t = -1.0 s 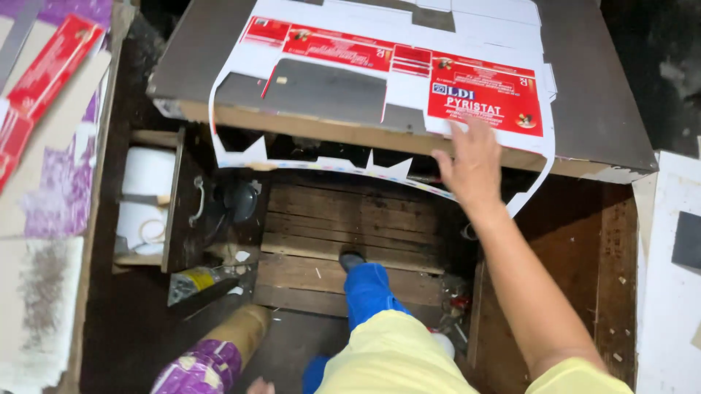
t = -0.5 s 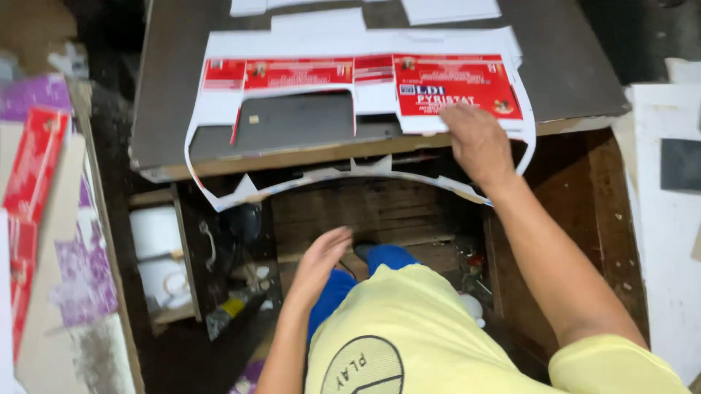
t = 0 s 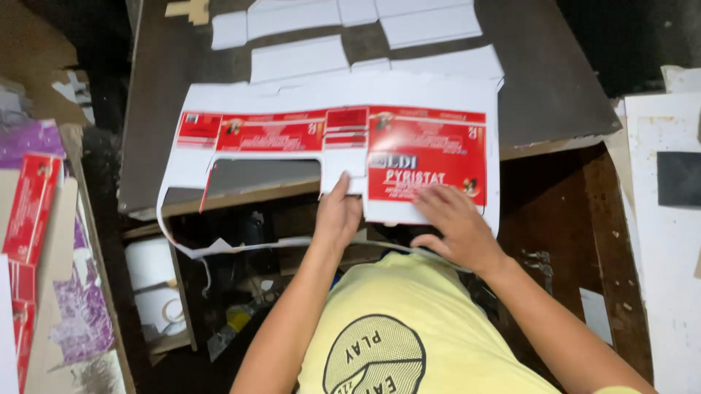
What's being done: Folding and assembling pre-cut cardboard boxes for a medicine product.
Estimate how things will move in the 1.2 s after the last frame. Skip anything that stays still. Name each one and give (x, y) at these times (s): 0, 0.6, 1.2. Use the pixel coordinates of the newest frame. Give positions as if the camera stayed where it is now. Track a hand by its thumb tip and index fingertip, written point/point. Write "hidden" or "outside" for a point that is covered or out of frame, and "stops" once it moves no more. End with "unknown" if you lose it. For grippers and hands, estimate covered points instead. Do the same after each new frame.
red and white Pyristat carton blank: (346, 129) (331, 155) (362, 185)
white cardboard trim strip: (323, 241) (346, 225) (458, 141)
left hand: (346, 172)/(349, 156) (326, 267)/(323, 258) (401, 122)/(378, 129)
right hand: (422, 222)/(426, 191) (466, 120)/(452, 105) (467, 122)/(440, 126)

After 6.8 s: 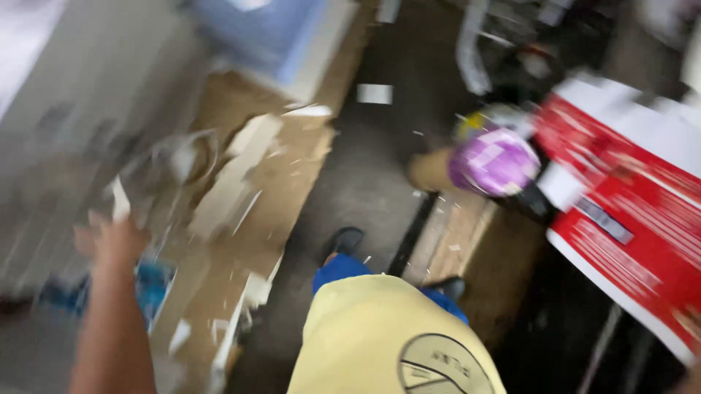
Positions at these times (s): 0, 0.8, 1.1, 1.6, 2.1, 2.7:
left hand: (150, 230)/(131, 210) outside outside outside outside unknown

